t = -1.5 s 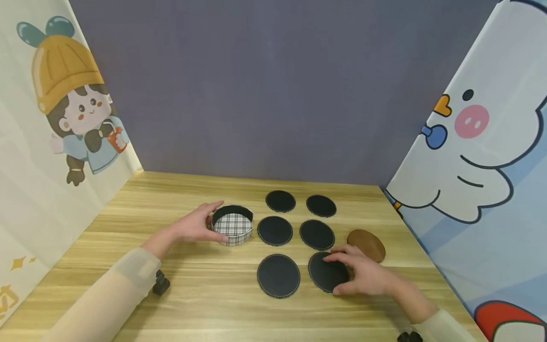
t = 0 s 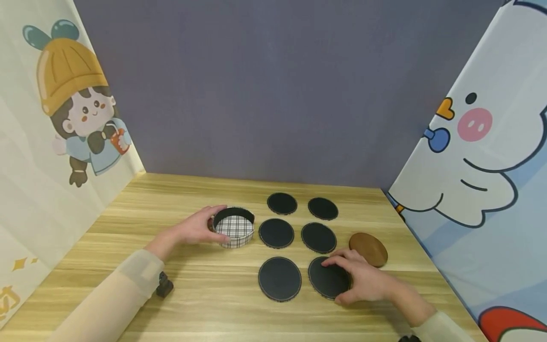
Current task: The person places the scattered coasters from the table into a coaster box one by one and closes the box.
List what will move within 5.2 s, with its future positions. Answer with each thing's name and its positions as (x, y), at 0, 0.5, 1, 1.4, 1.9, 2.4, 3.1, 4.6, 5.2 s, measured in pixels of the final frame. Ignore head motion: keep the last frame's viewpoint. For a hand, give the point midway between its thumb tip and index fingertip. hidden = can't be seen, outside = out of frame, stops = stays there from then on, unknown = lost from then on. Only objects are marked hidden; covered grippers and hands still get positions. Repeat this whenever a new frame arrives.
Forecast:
round black coaster: (329, 277) (329, 278) (327, 264) (316, 251) (298, 235) (278, 227) (261, 219) (235, 222) (233, 222)
right hand: (332, 287) (330, 286) (326, 270) (315, 257) (296, 241) (275, 231) (259, 222) (235, 224) (233, 225)

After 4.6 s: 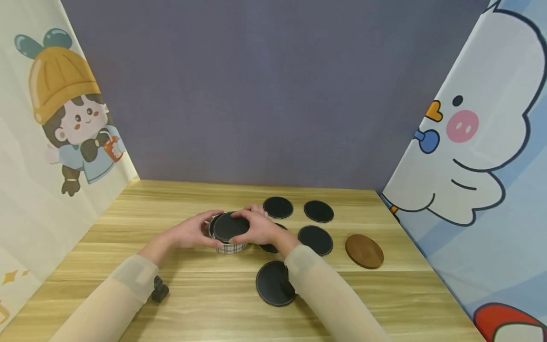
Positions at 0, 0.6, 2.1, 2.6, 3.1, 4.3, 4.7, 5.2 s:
right hand: (231, 229) (229, 229) (268, 238) (285, 257) (294, 277) (280, 292) stops

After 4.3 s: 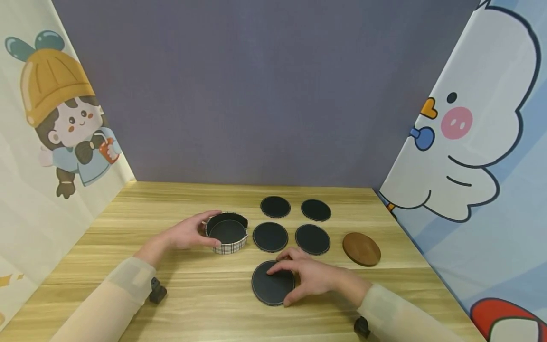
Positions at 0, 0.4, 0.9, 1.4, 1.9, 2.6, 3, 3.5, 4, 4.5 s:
round black coaster: (273, 283) (274, 283) (273, 283) (275, 282) (278, 265) (287, 242) (284, 234) (273, 229) (263, 224) (251, 224)
right hand: (277, 292) (274, 292) (274, 293) (276, 291) (279, 274) (287, 247) (282, 240) (271, 233) (260, 229) (249, 228)

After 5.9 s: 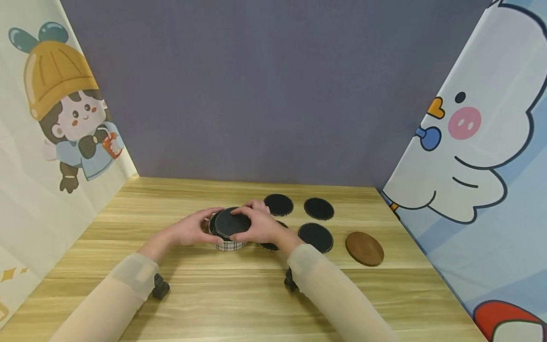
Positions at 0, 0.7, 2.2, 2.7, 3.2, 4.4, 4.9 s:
round black coaster: (315, 237) (315, 237) (315, 237) (315, 237) (318, 239) (316, 257) (310, 267)
right hand: (232, 227) (229, 229) (266, 226) (302, 231) (318, 239) (314, 260) (311, 269)

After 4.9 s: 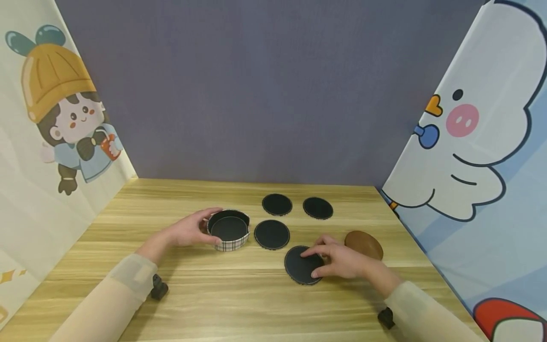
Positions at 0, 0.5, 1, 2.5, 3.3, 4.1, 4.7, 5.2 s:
round black coaster: (304, 265) (299, 270) (300, 271) (294, 257) (273, 234) (249, 228) (243, 225) (234, 225)
right hand: (310, 269) (309, 273) (300, 273) (293, 261) (273, 238) (248, 230) (241, 228) (232, 227)

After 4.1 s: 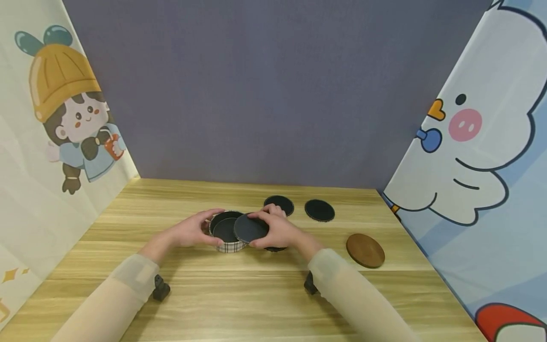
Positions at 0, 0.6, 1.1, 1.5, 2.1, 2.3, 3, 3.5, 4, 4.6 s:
round black coaster: (252, 229) (245, 226) (236, 226) (229, 226) (229, 227) stops
right hand: (250, 231) (244, 229) (235, 229) (230, 228) (228, 230) (228, 230) (250, 230) (276, 237) (289, 241) (277, 241)

